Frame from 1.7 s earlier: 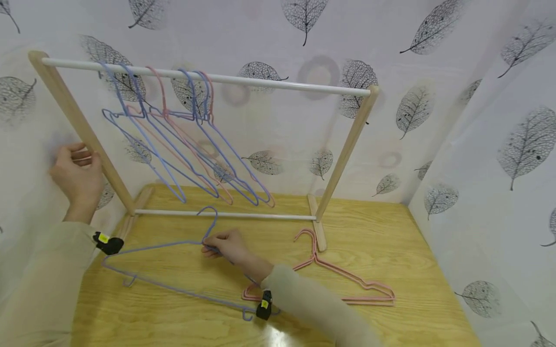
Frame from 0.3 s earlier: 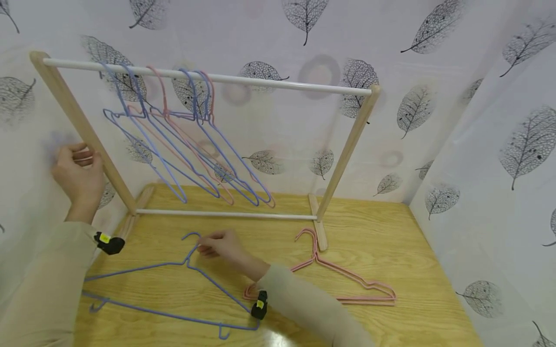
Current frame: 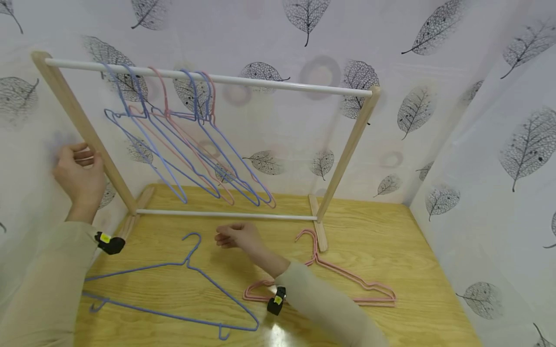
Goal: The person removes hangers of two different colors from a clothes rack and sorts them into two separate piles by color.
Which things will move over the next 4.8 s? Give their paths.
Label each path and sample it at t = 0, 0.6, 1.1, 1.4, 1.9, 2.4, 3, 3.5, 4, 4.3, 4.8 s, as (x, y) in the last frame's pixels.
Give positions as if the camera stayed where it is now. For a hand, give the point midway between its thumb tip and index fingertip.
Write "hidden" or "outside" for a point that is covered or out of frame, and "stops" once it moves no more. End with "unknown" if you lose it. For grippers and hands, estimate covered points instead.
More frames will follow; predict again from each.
pink hanger: (226, 147) (226, 147) (226, 147) (226, 147) (226, 147) (226, 147) (229, 147) (235, 140) (254, 142) (270, 149) (287, 157)
right hand: (216, 231) (258, 199) (265, 165) (255, 148) (239, 126) (218, 122) (215, 120) (228, 115) (255, 117) (272, 123) (292, 128)

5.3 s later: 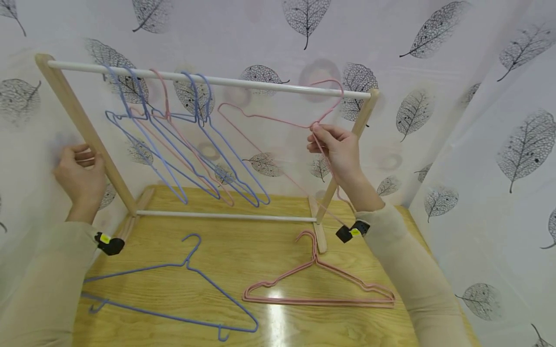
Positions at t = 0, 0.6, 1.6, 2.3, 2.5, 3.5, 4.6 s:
pink hanger: (303, 156) (313, 182) (308, 250) (304, 272) (305, 275) (302, 279) (300, 281)
right hand: (313, 127) (321, 156) (314, 227) (308, 253) (309, 257) (305, 228) (255, 158)

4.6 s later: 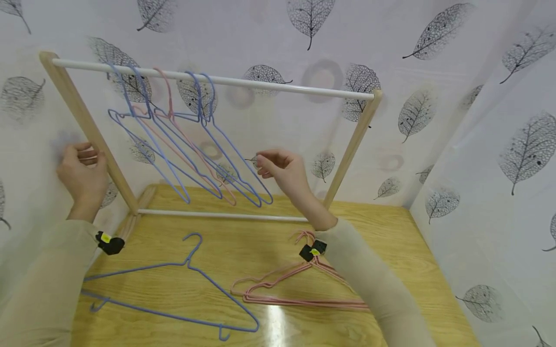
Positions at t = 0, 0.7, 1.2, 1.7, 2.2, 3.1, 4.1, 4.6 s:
blue hanger: (223, 149) (223, 149) (221, 151) (222, 149) (232, 145) (267, 149) (274, 201) (262, 222)
right hand: (257, 158) (220, 131) (211, 123) (211, 121) (229, 118) (272, 123) (278, 176) (266, 198)

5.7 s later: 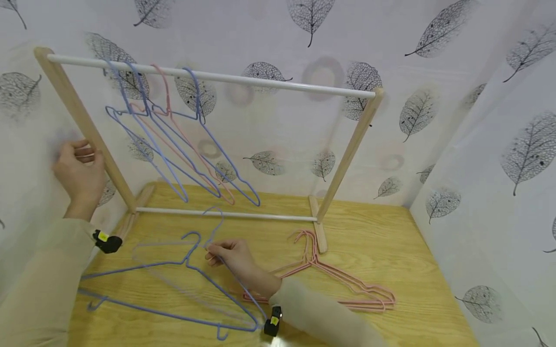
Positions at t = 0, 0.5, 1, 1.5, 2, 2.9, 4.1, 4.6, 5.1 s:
blue hanger: (199, 271) (183, 284) (177, 283) (182, 280) (179, 286) stops
right hand: (206, 249) (191, 262) (186, 262) (193, 257) (196, 249) (248, 193) (245, 171) (234, 179) (239, 176)

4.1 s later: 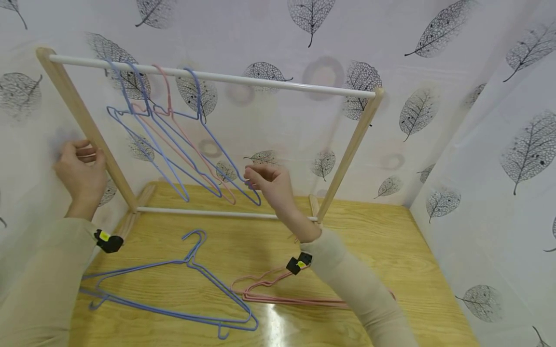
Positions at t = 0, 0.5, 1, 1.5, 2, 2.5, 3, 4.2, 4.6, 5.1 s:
blue notched hanger: (210, 147) (208, 149) (210, 147) (211, 145) (209, 138) (212, 131) (228, 131) (273, 166) (266, 195) (236, 230)
right hand: (246, 170) (235, 179) (239, 176) (245, 171) (258, 163) (267, 158) (283, 160) (323, 196) (312, 220) (285, 249)

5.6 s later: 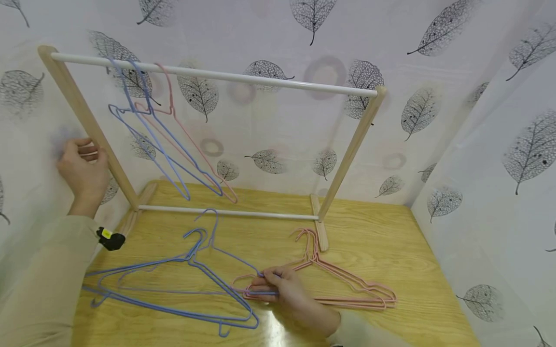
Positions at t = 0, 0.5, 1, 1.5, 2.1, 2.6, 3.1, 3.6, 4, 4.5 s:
blue notched hanger: (203, 268) (182, 277) (176, 285) (173, 291) stops
right hand: (259, 275) (242, 281) (229, 290) (231, 290) (242, 261) (250, 219) (246, 183) (223, 164) (211, 161) (203, 166)

